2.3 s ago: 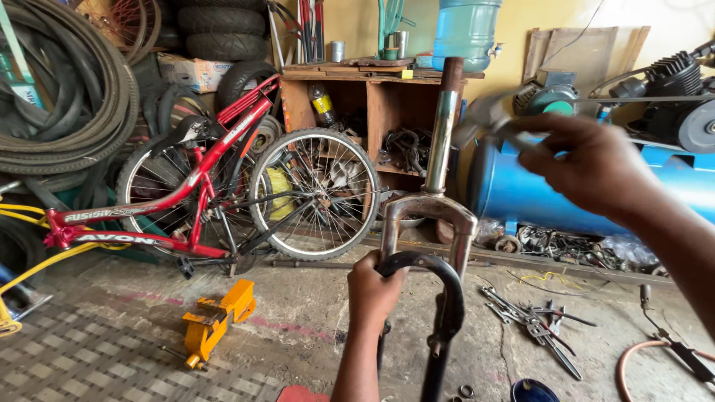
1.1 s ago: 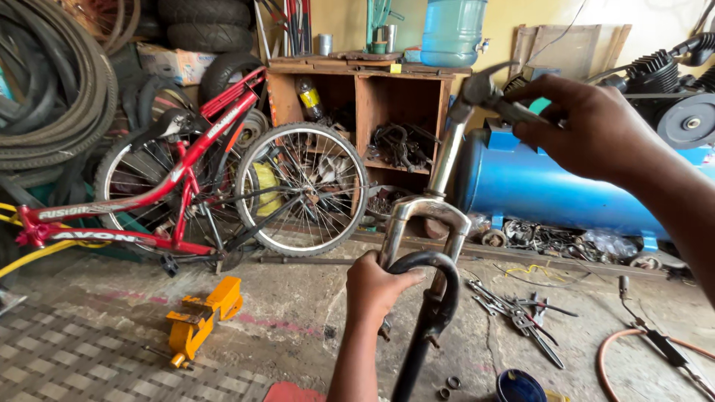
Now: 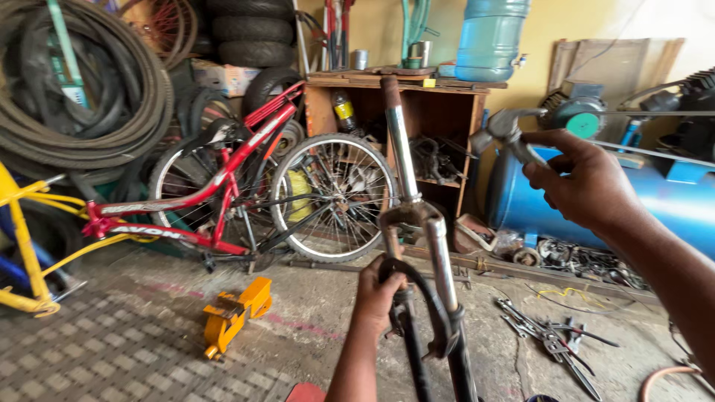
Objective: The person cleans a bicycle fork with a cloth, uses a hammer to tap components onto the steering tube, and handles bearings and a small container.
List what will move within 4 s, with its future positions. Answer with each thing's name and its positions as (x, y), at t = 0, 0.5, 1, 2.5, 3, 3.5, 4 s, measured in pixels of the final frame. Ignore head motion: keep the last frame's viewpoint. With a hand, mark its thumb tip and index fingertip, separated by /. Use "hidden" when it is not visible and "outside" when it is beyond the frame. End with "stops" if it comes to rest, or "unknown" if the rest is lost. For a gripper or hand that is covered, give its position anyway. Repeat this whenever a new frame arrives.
bicycle suspension fork: (416, 218) (435, 241) (438, 244) (450, 216) (422, 240) (421, 253) (421, 269)
steel claw hammer: (527, 154) (513, 123) (504, 188) (503, 180) (511, 233) (462, 386) (438, 396)
left hand: (409, 267)/(405, 259) (426, 273)/(432, 276) (434, 273)/(447, 280) (447, 276)/(414, 264) (423, 291)/(387, 277) (427, 308)/(399, 295) (425, 320)/(399, 301)
right hand: (524, 170)/(523, 140) (514, 151)/(517, 110) (514, 194)/(506, 165) (496, 187)/(492, 173) (502, 246)/(509, 243) outside/(458, 390) (533, 379)/(557, 392)

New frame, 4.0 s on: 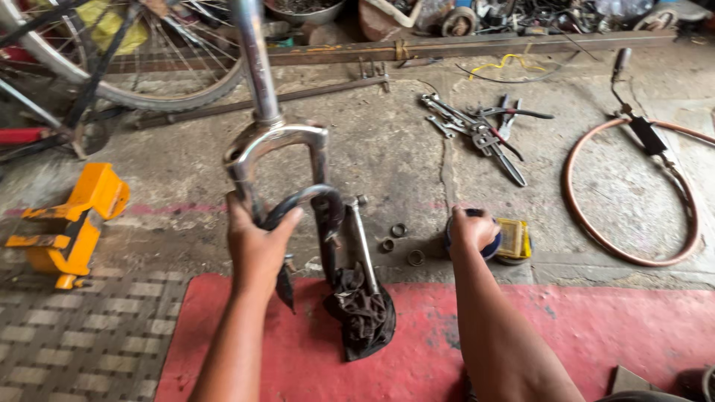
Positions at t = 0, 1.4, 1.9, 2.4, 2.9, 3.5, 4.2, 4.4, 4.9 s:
bicycle suspension fork: (277, 138) (277, 164) (274, 167) (274, 166) (271, 162) (280, 176) (281, 171) (276, 169) (280, 184)
left hand: (298, 211)/(256, 194) (279, 230)/(255, 210) (282, 232)/(259, 209) (281, 231)/(257, 206) (297, 230)/(259, 216) (332, 254)/(296, 231) (335, 250)/(292, 227) (335, 246)/(292, 227) (345, 235)/(321, 215)
right hand: (457, 208)/(481, 213) (325, 158)/(312, 125) (291, 170)/(278, 133) (300, 157)/(287, 121) (303, 168)/(281, 134) (312, 177)/(295, 131) (307, 168)/(292, 125) (309, 173)/(276, 132) (318, 165)/(280, 155)

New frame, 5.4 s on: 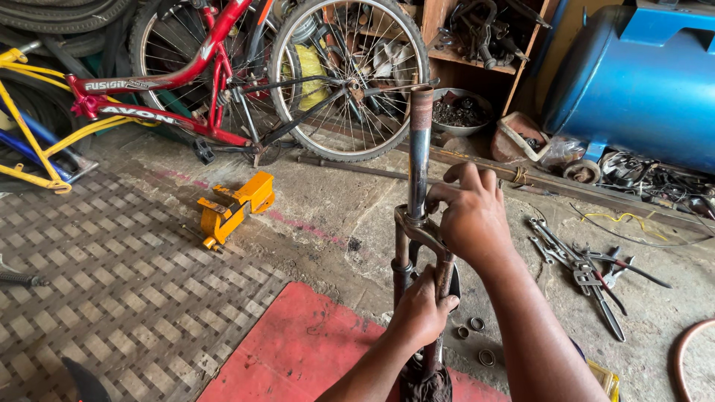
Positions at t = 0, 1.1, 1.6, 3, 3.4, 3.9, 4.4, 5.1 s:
bicycle suspension fork: (419, 229) (409, 224) (412, 216) (402, 203) (411, 203) (416, 207) (443, 228) (430, 223)
left hand: (455, 298)/(439, 272) (449, 291)/(433, 266) (407, 289)/(407, 270) (389, 268)/(368, 245) (397, 265)/(376, 243) (394, 272)/(367, 250) (408, 287)/(388, 260) (403, 284)/(380, 255)
right hand: (457, 208)/(426, 198) (430, 220)/(418, 195) (411, 269)/(456, 226) (520, 327)/(541, 341) (514, 327)/(532, 334) (521, 272)/(531, 257) (489, 247)/(496, 211) (485, 247)/(475, 212)

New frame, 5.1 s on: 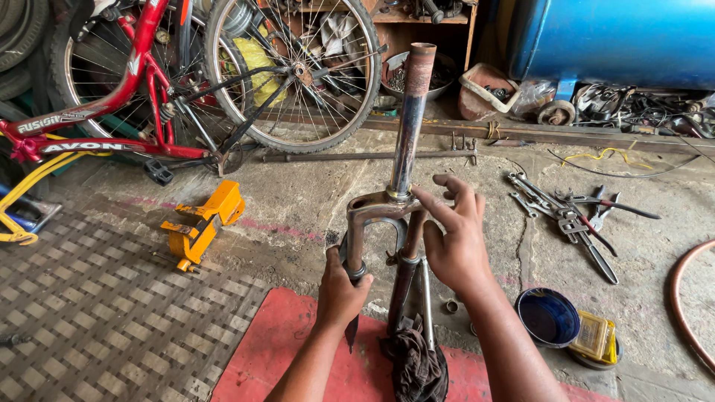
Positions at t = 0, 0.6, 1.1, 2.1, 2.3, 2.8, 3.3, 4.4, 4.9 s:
bicycle suspension fork: (387, 207) (394, 203) (396, 206) (395, 212) (392, 212) (382, 211) (375, 206) (349, 183) (358, 167)
left hand: (369, 275)/(342, 250) (377, 277)/(346, 258) (388, 289)/(351, 273) (386, 295)/(349, 277) (385, 294)/(349, 276) (381, 293)/(345, 277) (377, 291)/(340, 272) (365, 276)/(329, 256) (368, 254)/(329, 234)
right hand: (434, 225)/(415, 191) (428, 217)/(416, 183) (457, 223)/(436, 191) (475, 212)/(474, 236) (438, 217)/(448, 226) (408, 226)/(420, 194) (442, 269)/(447, 261) (614, 318)/(628, 321) (490, 258)/(497, 255)

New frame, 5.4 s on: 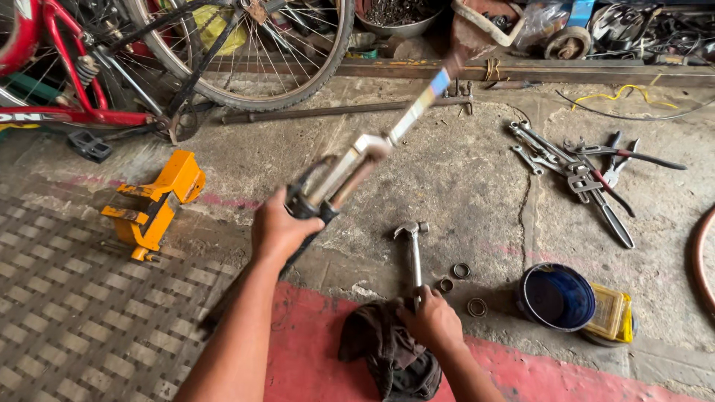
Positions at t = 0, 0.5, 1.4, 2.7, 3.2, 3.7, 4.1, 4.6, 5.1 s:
bicycle suspension fork: (355, 162) (356, 238) (358, 256) outside stops
metal bearing cup ring: (477, 306) (477, 306) (479, 303) (430, 279) (435, 254) (396, 167) (323, 198) (373, 156) (398, 167)
left hand: (318, 222)/(297, 196) (330, 291)/(320, 267) (336, 311)/(328, 291) (425, 276)/(431, 262) (424, 259)/(431, 252) (310, 184)/(367, 202) (33, 281)/(236, 324) (224, 178)/(327, 215) (292, 177)/(359, 223)
right hand: (398, 307)/(417, 292) (401, 311)/(411, 296) (472, 297)/(490, 291) (506, 267)/(533, 274) (518, 242)/(550, 235) (423, 306)/(394, 217) unknown

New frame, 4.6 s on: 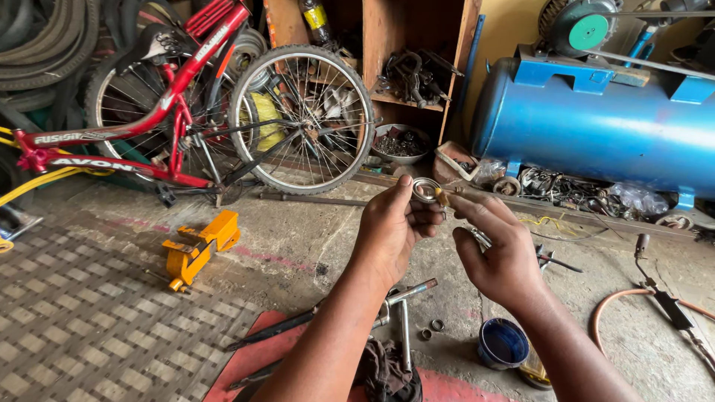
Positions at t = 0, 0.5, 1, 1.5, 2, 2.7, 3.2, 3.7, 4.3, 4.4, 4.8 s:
metal bearing cup ring: (426, 190) (432, 197) (446, 194) (433, 184) (433, 182) (436, 186) (433, 179) (451, 193) (439, 189) (435, 189) (448, 196)
left hand: (404, 175)/(429, 192) (415, 182)/(433, 201) (442, 193)/(443, 199) (415, 180)/(429, 191) (422, 183)/(434, 188) (425, 182)/(433, 191) (424, 186)/(433, 188) (436, 186)/(446, 194) (419, 183)/(433, 191) (417, 181)/(430, 190) (430, 186)/(441, 199)
right hand: (462, 231)/(452, 193) (454, 229)/(468, 170) (450, 214)/(492, 158) (448, 225)/(473, 165) (466, 217)/(486, 161) (449, 224)/(476, 160) (462, 217)/(480, 160) (463, 214)/(505, 152) (470, 228)/(454, 178) (475, 214)/(453, 181) (465, 225)/(480, 161)

